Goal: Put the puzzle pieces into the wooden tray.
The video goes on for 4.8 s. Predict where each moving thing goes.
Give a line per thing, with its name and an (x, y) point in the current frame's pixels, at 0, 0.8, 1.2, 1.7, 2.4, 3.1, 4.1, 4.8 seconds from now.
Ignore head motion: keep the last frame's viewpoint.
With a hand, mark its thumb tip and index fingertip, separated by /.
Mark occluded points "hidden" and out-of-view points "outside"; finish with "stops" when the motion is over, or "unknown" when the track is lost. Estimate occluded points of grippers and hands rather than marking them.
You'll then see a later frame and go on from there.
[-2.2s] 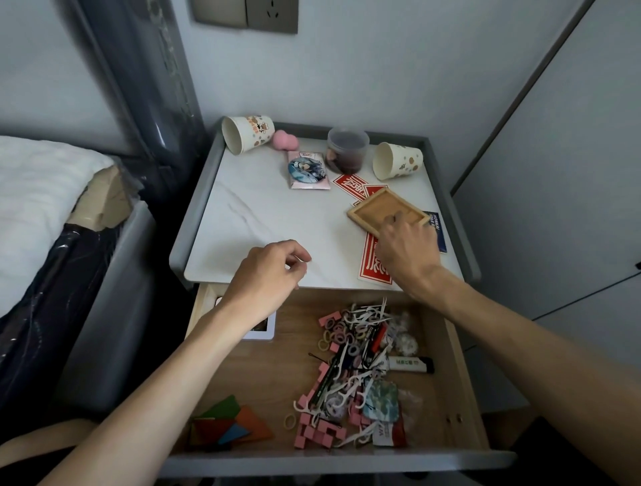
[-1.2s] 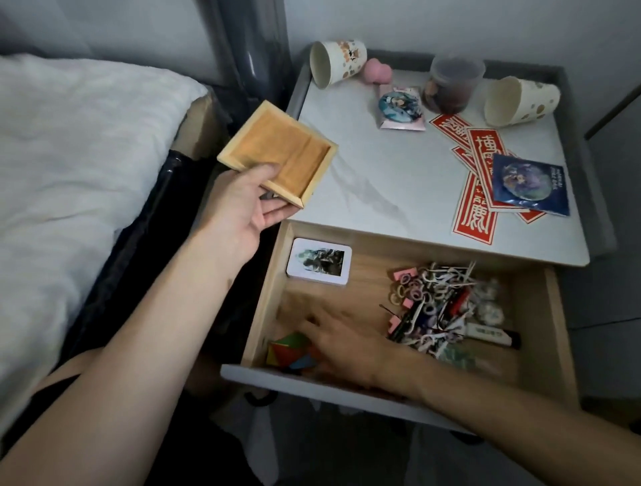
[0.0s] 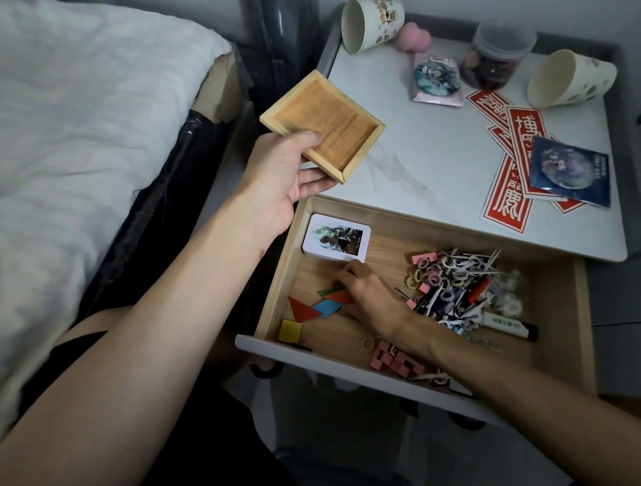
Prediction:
square wooden tray: (322, 126) (325, 129) (346, 140) (364, 141) (425, 202) (423, 190) (427, 200) (430, 178)
large green triangle piece: (329, 292) (329, 292) (339, 291) (462, 259) (571, 189) (557, 183) (560, 189) (552, 141)
large orange triangle piece: (340, 297) (352, 282) (348, 297) (394, 246) (433, 199) (459, 201) (443, 223) (439, 204)
left hand: (321, 137)/(320, 133) (324, 138)/(323, 135) (339, 142)/(346, 145) (358, 165)/(359, 151) (405, 188)/(416, 202) (402, 202)/(402, 196) (398, 207)/(402, 200) (417, 200)/(406, 188)
right hand: (345, 308)/(335, 283) (352, 289)/(349, 271) (354, 314)/(356, 276) (393, 255)/(391, 233) (415, 213)/(420, 196) (470, 176)/(458, 188) (454, 187)/(452, 201) (461, 171)/(461, 188)

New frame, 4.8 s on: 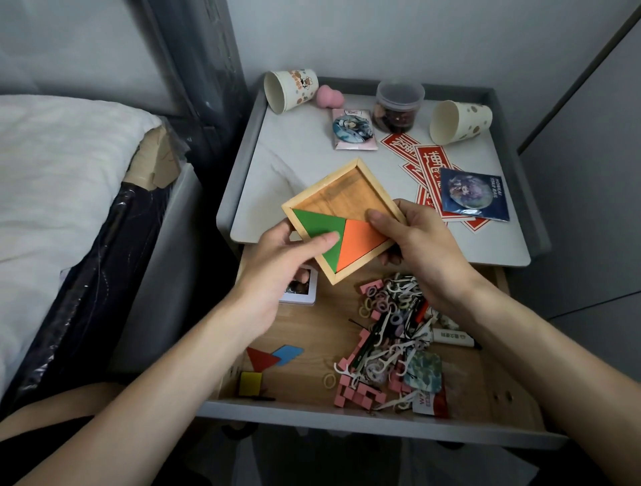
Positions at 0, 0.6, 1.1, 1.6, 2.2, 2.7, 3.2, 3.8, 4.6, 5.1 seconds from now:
square wooden tray: (346, 220) (266, 189) (260, 186) (264, 190) (271, 197) (336, 250) (335, 252) (354, 284) (353, 285) (312, 254)
large green triangle piece: (322, 229) (244, 199) (235, 195) (239, 198) (246, 202) (311, 244) (311, 245) (332, 272) (329, 282) (287, 259)
large orange triangle piece: (360, 241) (286, 202) (279, 198) (283, 203) (289, 210) (338, 273) (336, 275) (349, 308) (347, 308) (315, 278)
light blue parallelogram piece: (286, 355) (286, 355) (286, 355) (259, 387) (303, 366) (383, 265) (391, 284) (371, 273) (347, 249) (301, 229)
small dark blue triangle piece: hidden hidden hidden hidden (288, 342) (361, 244) (366, 270) (384, 309) (384, 311) (346, 268)
left hand: (337, 242)/(329, 230) (276, 209)/(269, 190) (268, 204)/(259, 188) (273, 209)/(263, 194) (278, 215)/(267, 197) (330, 276)/(322, 245) (325, 276)/(319, 247) (342, 302)/(348, 261) (348, 263)/(353, 257) (290, 217)/(291, 221)
right hand: (370, 212)/(373, 226) (333, 256)/(327, 264) (285, 351)/(282, 331) (267, 391)/(241, 390) (277, 356)/(272, 352) (361, 239)/(362, 238) (364, 271)/(354, 263) (343, 256)/(338, 228) (356, 262)/(358, 246) (365, 227)/(359, 225)

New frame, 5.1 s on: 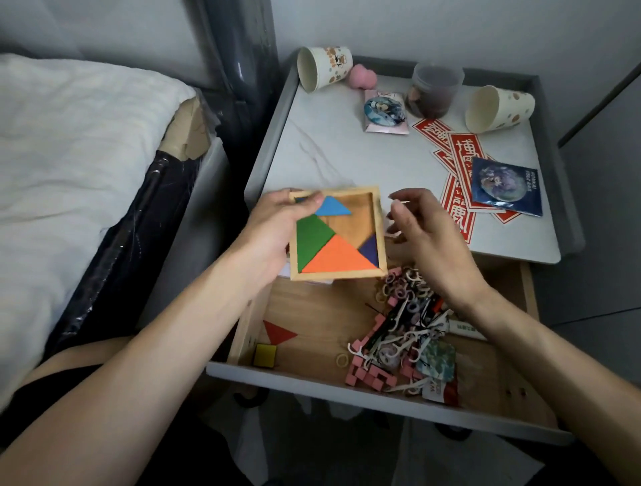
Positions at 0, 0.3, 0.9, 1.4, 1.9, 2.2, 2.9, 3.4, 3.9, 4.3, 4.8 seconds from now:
square wooden tray: (337, 233) (298, 193) (297, 185) (305, 190) (345, 228) (349, 230) (356, 245) (360, 251) (355, 242) (347, 241) (288, 194)
large green triangle piece: (311, 236) (277, 207) (277, 200) (284, 206) (323, 237) (325, 238) (332, 249) (334, 253) (329, 247) (321, 251) (270, 212)
large orange triangle piece: (338, 258) (311, 212) (311, 204) (319, 210) (353, 251) (355, 254) (358, 268) (360, 274) (356, 267) (348, 265) (302, 212)
light blue parallelogram piece: (329, 207) (282, 174) (279, 166) (290, 171) (333, 204) (338, 205) (348, 217) (348, 221) (346, 216) (332, 213) (263, 176)
small dark blue triangle piece: (370, 250) (334, 190) (334, 182) (343, 189) (382, 239) (385, 243) (392, 259) (394, 269) (390, 257) (381, 256) (325, 190)
yellow square piece: (265, 356) (265, 356) (262, 356) (303, 308) (367, 209) (368, 225) (376, 241) (378, 253) (373, 239) (365, 241) (303, 183)
small pink triangle piece: hidden hidden hidden (316, 330) (336, 295) (348, 274) (382, 215) (355, 236) (352, 231) (348, 233) (285, 183)
left hand: (318, 194)/(317, 199) (270, 171)/(277, 174) (269, 162)/(275, 168) (278, 168)/(284, 172) (324, 195)/(324, 204) (331, 194)/(330, 205) (340, 204)/(340, 215) (343, 210)/(347, 217) (336, 204)/(338, 211) (350, 227)/(341, 217) (284, 183)/(276, 175)
right hand: (392, 209)/(386, 208) (308, 336)/(301, 325) (272, 352)/(267, 348) (301, 327)/(308, 326) (373, 208)/(387, 228) (374, 218)/(389, 213) (373, 202)/(375, 203) (358, 237)/(353, 233) (371, 210)/(387, 188) (362, 213)/(358, 216) (283, 332)/(295, 322)

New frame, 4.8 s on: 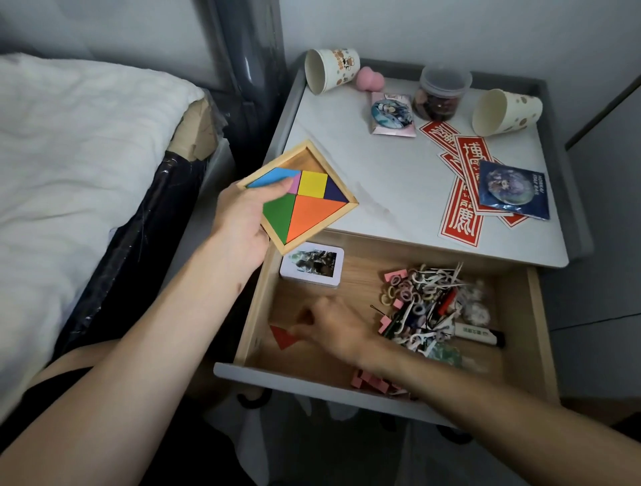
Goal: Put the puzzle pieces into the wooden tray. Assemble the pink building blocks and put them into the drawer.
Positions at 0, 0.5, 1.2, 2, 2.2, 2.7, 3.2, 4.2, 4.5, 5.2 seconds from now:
square wooden tray: (297, 195) (303, 196) (314, 209) (355, 255) (353, 247) (348, 253) (310, 323) (302, 317) stops
large green triangle piece: (279, 213) (283, 211) (298, 221) (335, 256) (332, 249) (324, 256) (292, 321) (286, 312) (296, 307) (296, 307)
large orange triangle piece: (311, 213) (316, 215) (329, 228) (358, 276) (356, 269) (348, 276) (307, 341) (298, 334) (308, 332) (308, 332)
light blue parallelogram piece: (273, 177) (287, 177) (299, 186) (351, 225) (345, 218) (343, 225) (307, 301) (301, 295) stops
small dark blue triangle piece: (335, 191) (341, 193) (349, 212) (383, 279) (383, 268) (376, 276) (331, 338) (319, 330) stops
yellow square piece: (312, 184) (319, 186) (329, 201) (371, 258) (369, 249) (365, 255) (323, 323) (314, 317) stops
small pink triangle piece: (294, 184) (297, 186) (307, 199) (354, 245) (351, 236) (349, 241) (311, 313) (304, 307) stops
red triangle piece: (283, 338) (284, 330) (399, 219) (382, 228) (378, 220) (376, 230) (331, 304) (319, 298) (325, 299) (325, 299)
left hand: (294, 185)/(285, 176) (290, 179)/(287, 178) (307, 190)/(304, 186) (353, 230)/(346, 225) (349, 223)/(342, 218) (347, 251)/(347, 228) (268, 254)/(271, 243) (265, 256)/(275, 255) (268, 255)/(280, 247) (396, 352)/(384, 325)
right hand: (290, 333)/(302, 323) (289, 339)/(287, 322) (402, 224)/(402, 229) (386, 228)/(386, 212) (387, 220)/(389, 232) (377, 250)/(370, 263) (333, 317)/(330, 322) (309, 345)/(325, 304) (335, 317)/(345, 291) (463, 320)/(451, 317)

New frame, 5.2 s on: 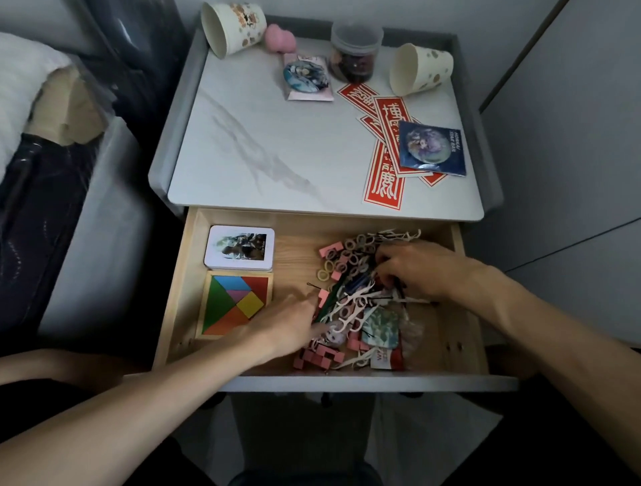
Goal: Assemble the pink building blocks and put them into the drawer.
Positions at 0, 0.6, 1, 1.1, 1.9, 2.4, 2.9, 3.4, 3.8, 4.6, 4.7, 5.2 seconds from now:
pink notched building block: (322, 299) (331, 299) (331, 291) (331, 291) (326, 291) (324, 291) (325, 288) (324, 266) (317, 259) (286, 238) (289, 235) (300, 255)
pink notched building block: hidden hidden (354, 318) (354, 318) (354, 318) (354, 318) (355, 318) (358, 286) (369, 285) (334, 220) (329, 216) (321, 230)
pink notched building block: hidden hidden hidden hidden (376, 266) (361, 297) (365, 280) (369, 262) (364, 250) (383, 212) (383, 217) (379, 232)
left hand: (334, 326)/(323, 301) (330, 312)/(318, 312) (327, 297)/(327, 289) (334, 295)/(332, 287) (341, 292)/(346, 297) (328, 294)/(324, 288) (320, 298)/(322, 295) (316, 278)/(317, 271) (316, 260)/(319, 261) (279, 237)/(286, 221) (285, 238)/(296, 225) (299, 241)/(310, 224)
right hand: (397, 284)/(386, 282) (373, 310)/(339, 283) (363, 297)/(346, 274) (357, 304)/(332, 287) (378, 266)/(371, 263) (361, 298)/(355, 294) (364, 310)/(352, 308) (364, 270)/(374, 266) (355, 263)/(370, 261) (359, 221)/(349, 216) (358, 220)/(349, 214) (350, 227)/(345, 224)

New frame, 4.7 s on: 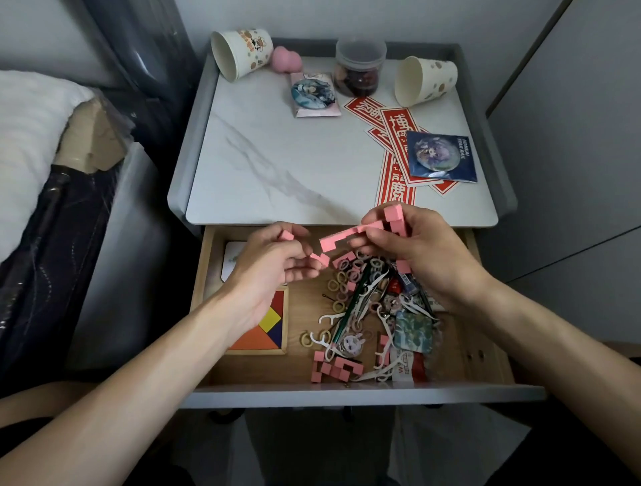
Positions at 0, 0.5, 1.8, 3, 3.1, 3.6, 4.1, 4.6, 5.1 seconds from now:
pink notched building block: (304, 250) (316, 270) (337, 297) (331, 268) (331, 267) (331, 269) (342, 289) (342, 291) (328, 277)
pink notched building block: (349, 235) (340, 248) (359, 299) (334, 256) (335, 255) (335, 259) (346, 280) (347, 283) (330, 267)
pink notched building block: (397, 228) (394, 244) (364, 253) (371, 251) (371, 250) (370, 248) (343, 257) (337, 256) (342, 250)
left hand: (299, 252)/(310, 239) (314, 255)/(324, 238) (339, 261)/(344, 258) (315, 245)/(321, 233) (314, 246)/(320, 233) (319, 249)/(320, 242) (335, 268)/(335, 258) (335, 267)/(336, 257) (318, 249)/(322, 243)
right hand: (371, 232)/(363, 227) (364, 240)/(360, 237) (339, 259)/(348, 265) (343, 263)/(341, 254) (344, 261)/(342, 255) (345, 261)/(339, 261) (347, 256)/(330, 243) (342, 260)/(332, 247) (338, 272)/(337, 233)

